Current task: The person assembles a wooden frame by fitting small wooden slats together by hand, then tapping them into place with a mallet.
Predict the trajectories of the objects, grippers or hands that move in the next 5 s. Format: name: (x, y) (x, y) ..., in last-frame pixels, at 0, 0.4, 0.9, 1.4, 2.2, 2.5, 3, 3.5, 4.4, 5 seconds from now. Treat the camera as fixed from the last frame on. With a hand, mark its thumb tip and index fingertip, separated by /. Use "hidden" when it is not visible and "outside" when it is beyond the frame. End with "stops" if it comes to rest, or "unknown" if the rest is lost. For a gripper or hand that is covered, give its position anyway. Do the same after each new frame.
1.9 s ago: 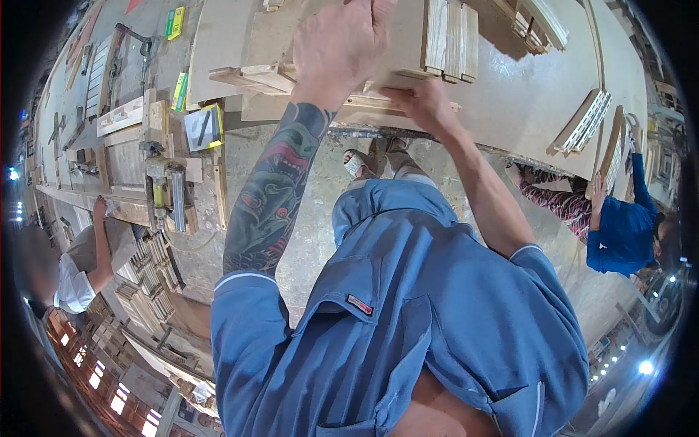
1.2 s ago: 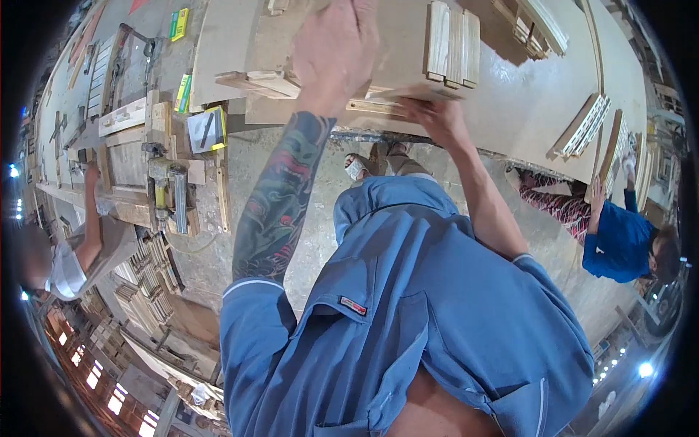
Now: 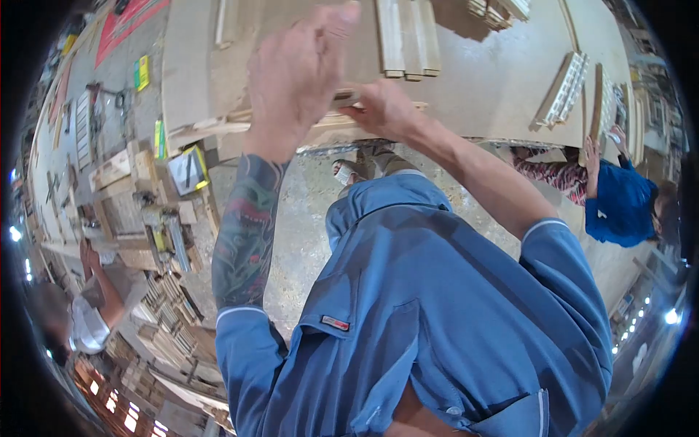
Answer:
tan wooden slat: (428, 37) (435, 26) (449, 33) (383, 93) hidden hidden hidden hidden hidden hidden
whitish wooden slat: (390, 37) (390, 37) (390, 37) (390, 37) (346, 27) (453, 67) (417, 94) hidden hidden (464, 113)
tan wooden slat: (411, 39) (411, 39) (411, 39) (411, 39) (411, 39) (411, 39) (411, 39) (411, 39) (434, 97) (401, 92)
left hand: (348, 15)/(329, 17) (437, 64)/(410, 37) (404, 31)/(382, 27) (403, 34)/(378, 29) (444, 50)/(408, 46) (445, 51)/(411, 45) (453, 40)/(423, 37) (504, 76)/(460, 57) (504, 92)/(475, 51) (427, 78)/(364, 33)
right hand: (342, 112)/(339, 97) (399, 72)/(411, 58) (427, 60)/(424, 59) (371, 111)/(370, 100) (366, 58)/(366, 54) (406, 89)/(403, 82) (397, 111)/(392, 101) (424, 68)/(419, 58) (425, 111)/(425, 105) (415, 113)/(411, 103)

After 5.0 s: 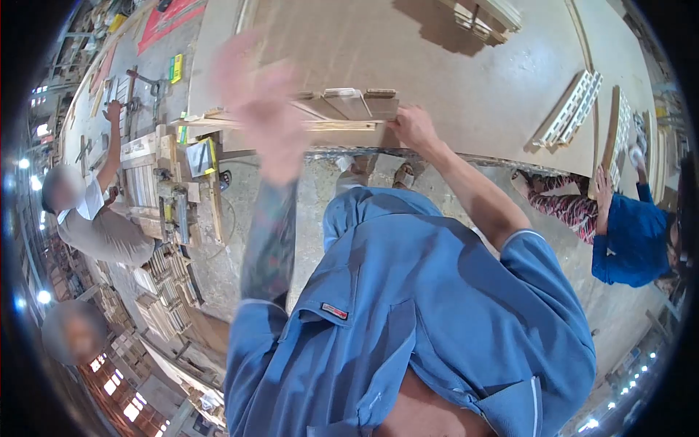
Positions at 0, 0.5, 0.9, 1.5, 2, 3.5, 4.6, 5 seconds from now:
curved slotted wooden rail: (306, 126) (232, 56) outside outside outside hidden hidden hidden
tan wooden slat: hidden (212, 75) (244, 9) outside hidden hidden hidden hidden
tan wooden slat: hidden (226, 63) outside outside hidden hidden hidden hidden
whitish wooden slat: (347, 103) (298, 64) outside outside hidden hidden hidden hidden
tan wooden slat: (381, 104) (284, 46) outside hidden hidden hidden hidden hidden
curved slotted wooden rail: hidden (569, 96) (569, 96) (576, 98) (461, 84) (320, 126) stops
curved slotted wooden rail: hidden hidden hidden (576, 111) (463, 109) (256, 36) stops
bundle of wooden slats: hidden hidden hidden outside outside outside (421, 26) (326, 54)
bundle of wooden slats: hidden hidden hidden (479, 4) (479, 4) (479, 4) (440, 32) (381, 51)
left hand: (280, 76)/(260, 53) (271, 120)/(287, 115) (261, 31)/(279, 27) (404, 58)/(403, 62) (451, 102)/(443, 82) (341, 129)/(343, 91) (409, 33)/(410, 38) (321, 66)/(299, 60)
right hand: (391, 124)/(387, 114) (375, 76)/(378, 57) (412, 131)/(421, 119) (540, 133)/(552, 146) (495, 140)/(496, 142) (482, 17)/(496, 6) (433, 54)/(438, 62) (380, 56)/(402, 64)

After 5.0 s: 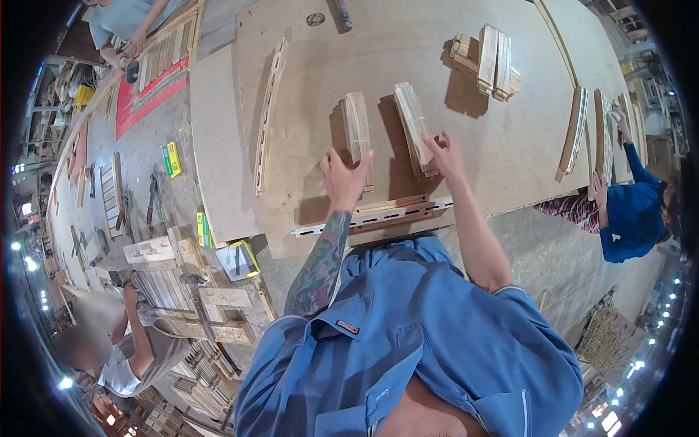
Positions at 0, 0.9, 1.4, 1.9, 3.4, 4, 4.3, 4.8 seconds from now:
bundle of wooden slats: (357, 137) (344, 131) (330, 136) hidden hidden hidden hidden hidden
tan wooden slat: hidden (322, 120) (306, 140) (314, 190) hidden hidden hidden hidden
whitish wooden slat: hidden hidden (324, 130) (324, 130) (327, 166) hidden hidden hidden
tan wooden slat: hidden hidden (340, 126) (340, 126) (340, 126) (340, 126) (340, 126) (336, 166)
left hand: (368, 159)/(338, 152) (328, 130)/(305, 129) (302, 133)/(291, 130) (251, 211)/(259, 207) (300, 216)/(294, 195) (305, 232)/(302, 199) (340, 224)/(317, 207) (338, 222)/(315, 209)
right hand: (422, 139)/(437, 140) (421, 118)/(435, 114) (430, 128)/(438, 118) (314, 219)/(310, 210) (328, 184)/(336, 166) (328, 238)/(318, 228) (343, 217)/(333, 202) (334, 184)/(338, 167)

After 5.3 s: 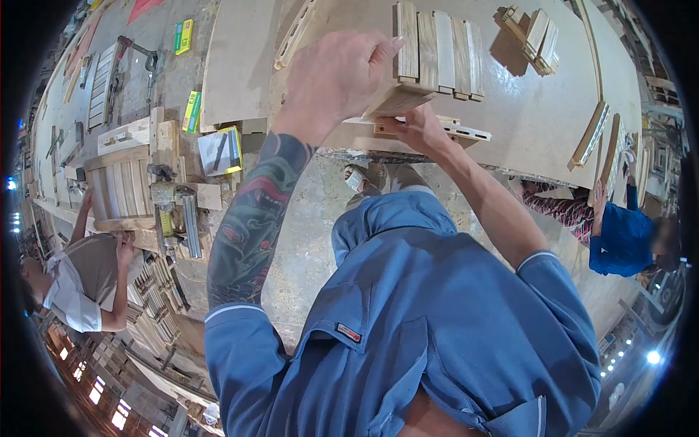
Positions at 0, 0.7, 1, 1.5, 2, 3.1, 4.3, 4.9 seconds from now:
tan wooden slat: (407, 42) (379, 27) (411, 69) (414, 104) hidden hidden hidden hidden
tan wooden slat: (427, 51) (427, 51) (427, 51) (427, 51) (426, 37) (430, 113) hidden hidden
tan wooden slat: (475, 60) (475, 60) (475, 60) (475, 60) (475, 60) (475, 60) (468, 112) hidden
left hand: (398, 48)/(380, 50) (445, 65)/(406, 56) (446, 71)/(403, 59) (446, 64)/(406, 60) (486, 75)/(453, 67) (521, 82)/(481, 71) (529, 90)/(492, 80) (545, 115)/(513, 96)
right hand: (380, 118)/(380, 108) (372, 70)/(373, 47) (409, 77)/(410, 78) (403, 126)/(406, 116) (410, 79)/(414, 55) (432, 129)/(436, 120) (459, 132)/(456, 121) (440, 83)/(440, 65)

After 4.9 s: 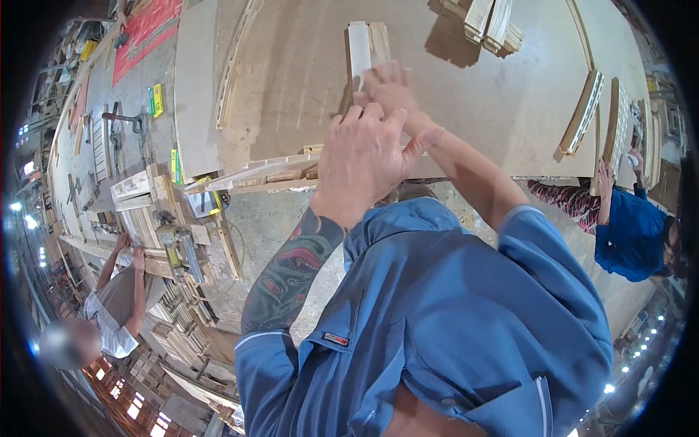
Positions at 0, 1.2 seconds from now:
whitish wooden slat: (359, 52) (407, 153)
left hand: (433, 135)/(395, 120) (441, 127)/(407, 112)
right hand: (360, 106)/(359, 85) (395, 162)/(393, 152)

